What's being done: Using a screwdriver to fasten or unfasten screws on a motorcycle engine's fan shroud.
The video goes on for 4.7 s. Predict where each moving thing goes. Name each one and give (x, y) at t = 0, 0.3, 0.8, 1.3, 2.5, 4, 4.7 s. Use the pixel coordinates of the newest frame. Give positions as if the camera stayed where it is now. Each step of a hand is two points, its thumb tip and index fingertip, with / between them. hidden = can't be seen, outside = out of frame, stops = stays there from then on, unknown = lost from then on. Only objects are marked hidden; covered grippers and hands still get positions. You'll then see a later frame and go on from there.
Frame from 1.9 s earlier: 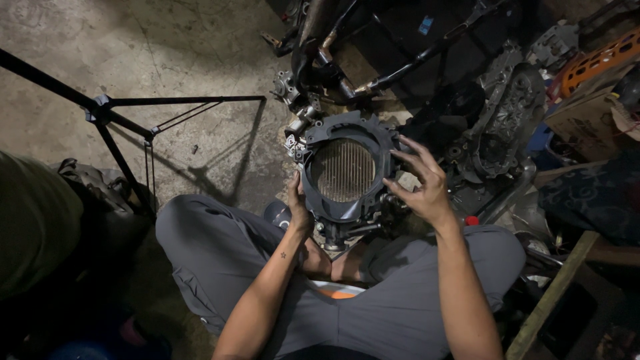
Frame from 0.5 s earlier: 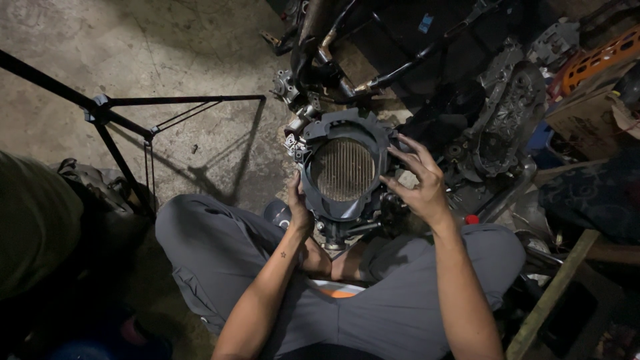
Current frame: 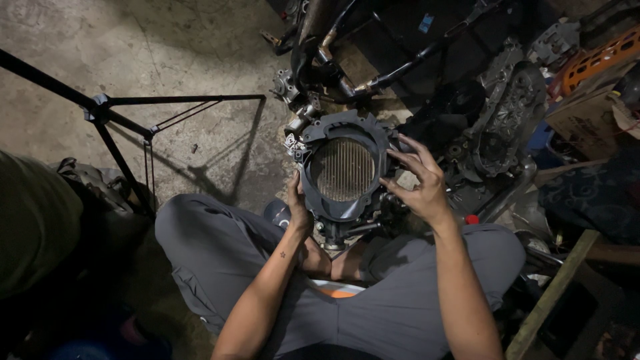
black fan shroud with radiator: (342, 171) (342, 171) (351, 175) (357, 181) (363, 206) (376, 216) (366, 207)
left hand: (292, 171)/(307, 163) (294, 172)/(309, 166) (303, 174)/(318, 172) (313, 180)/(321, 171) (333, 179)/(327, 169) (353, 193)/(342, 183) (344, 185)/(337, 180)
right hand: (382, 178)/(390, 151) (380, 181)/(390, 151) (418, 156)/(420, 134) (399, 162)/(400, 151) (400, 190)/(405, 183) (449, 186)/(427, 177) (422, 189)/(414, 181)

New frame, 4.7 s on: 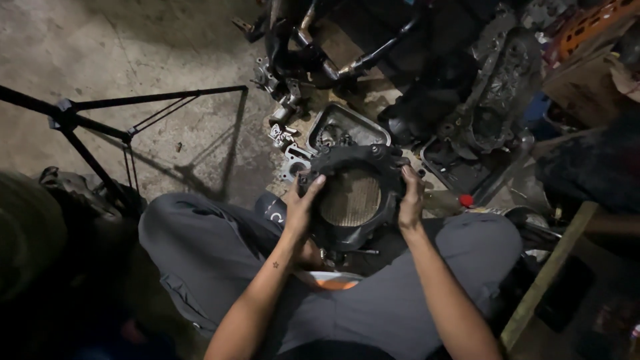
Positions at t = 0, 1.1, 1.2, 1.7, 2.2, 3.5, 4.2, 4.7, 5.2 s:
left hand: (325, 178)/(319, 172) (307, 175)/(314, 167) (307, 175)/(313, 166) (303, 174)/(304, 166) (304, 168)/(308, 162) (307, 166)/(313, 162) (323, 174)/(318, 167) stops

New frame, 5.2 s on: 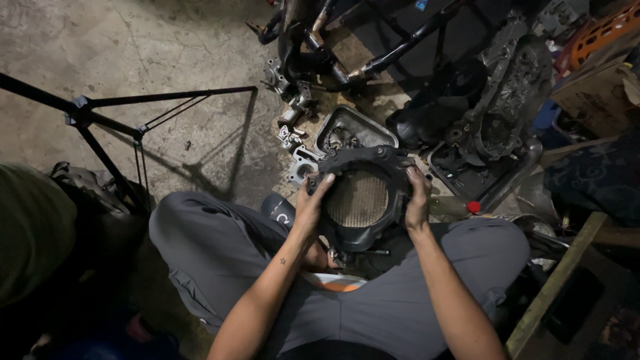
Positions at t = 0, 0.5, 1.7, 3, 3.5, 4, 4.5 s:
black fan shroud with radiator: (358, 199) (357, 201) (308, 168) (286, 40) (319, 59) (306, 69) (291, 76)
left hand: (338, 174)/(332, 172) (337, 167)/(337, 173) (266, 152)/(284, 147) (241, 6)/(258, 21) (278, 20)/(294, 36) (258, 36)/(277, 51) (244, 46)/(264, 56)
right hand: (417, 176)/(407, 171) (421, 176)/(408, 170) (356, 191)/(366, 167) (379, 141)/(382, 143) (374, 162)/(372, 163) (378, 150)/(374, 151) (393, 146)/(389, 150)

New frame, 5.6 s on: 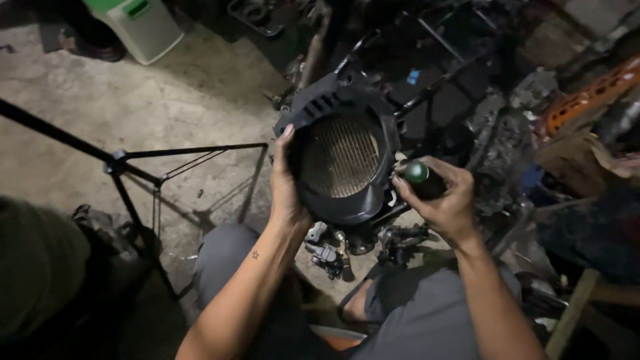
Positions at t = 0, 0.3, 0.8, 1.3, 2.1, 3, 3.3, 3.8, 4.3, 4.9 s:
black fan shroud with radiator: (339, 156) (318, 152) (316, 156) (312, 153) (319, 155) stops
green-capped black screwdriver: (423, 179) (406, 183) (385, 181) (376, 180) (382, 181) (381, 182) (382, 181) (380, 182) (382, 185) (458, 143)
left hand: (295, 121)/(317, 123) (269, 123)/(293, 123) (273, 132)/(288, 134) (276, 133)/(284, 138) (276, 130)/(293, 138) (276, 131)/(290, 136) (274, 134)/(289, 138) (274, 133)/(289, 137) (276, 137)/(291, 140) (282, 137)/(296, 141)
right hand: (392, 179)/(399, 170) (377, 181)/(379, 178) (363, 180)/(368, 176) (358, 182)/(365, 174) (360, 179)/(368, 174) (361, 182)/(370, 176) (361, 179)/(370, 173) (364, 182)/(371, 177) (363, 187)/(371, 179) (433, 140)/(437, 145)

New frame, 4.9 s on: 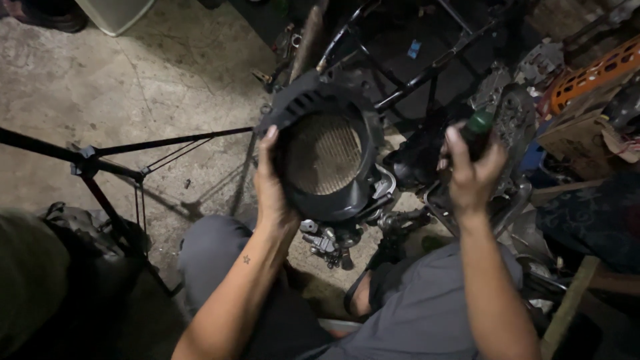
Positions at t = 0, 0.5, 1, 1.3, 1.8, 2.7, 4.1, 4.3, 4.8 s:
black fan shroud with radiator: (323, 153) (312, 156) (308, 158) (305, 162) (305, 165) (342, 183) (344, 183) stops
green-capped black screwdriver: (474, 135) hidden hidden hidden hidden (448, 135) (428, 145) (429, 146) (433, 149)
left hand: (275, 133)/(291, 134) (257, 129)/(281, 128) (250, 136)/(270, 137) (253, 140)/(268, 138) (253, 137)/(271, 140) (317, 152)/(320, 160) stops
right hand: (446, 132)/(449, 137) (385, 189)/(388, 190) (367, 204)/(366, 208) (367, 202)/(367, 205) (382, 188)/(384, 189) (414, 137)/(417, 131) (396, 140)/(400, 136) (396, 139)/(402, 134) (399, 142)/(407, 136)

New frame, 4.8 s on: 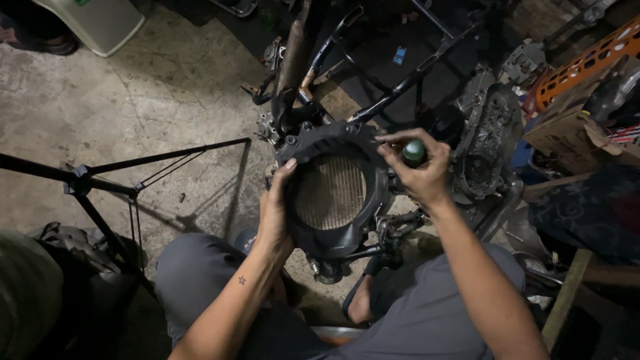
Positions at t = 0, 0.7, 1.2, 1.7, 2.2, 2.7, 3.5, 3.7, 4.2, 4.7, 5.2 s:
black fan shroud with radiator: (331, 192) (329, 193) (328, 193) (328, 193) (328, 193) (328, 192) (300, 175) (299, 176) (304, 177) (311, 179) (333, 196)
green-capped black screwdriver: (414, 153) (416, 156) (415, 156) (417, 158) (414, 157) (417, 154) hidden hidden hidden hidden (415, 185)
left hand: (298, 158)/(307, 171) (297, 159)/(308, 171) (295, 157)/(307, 170) (296, 157)/(307, 169) (298, 159)/(307, 169) (294, 158)/(304, 168) (253, 150)/(271, 151) (253, 153)/(269, 154) (252, 155)/(271, 155) (270, 155)/(285, 158) (301, 168)/(306, 163)
right hand: (381, 148)/(387, 141) (383, 149)/(389, 144) (382, 149)/(389, 146) (379, 151)/(384, 144) (379, 149)/(384, 146) (384, 145)/(390, 142) (366, 203)/(365, 202) (366, 198)/(363, 197) (366, 188)/(366, 184) (390, 153)/(397, 145) (374, 165)/(371, 157)

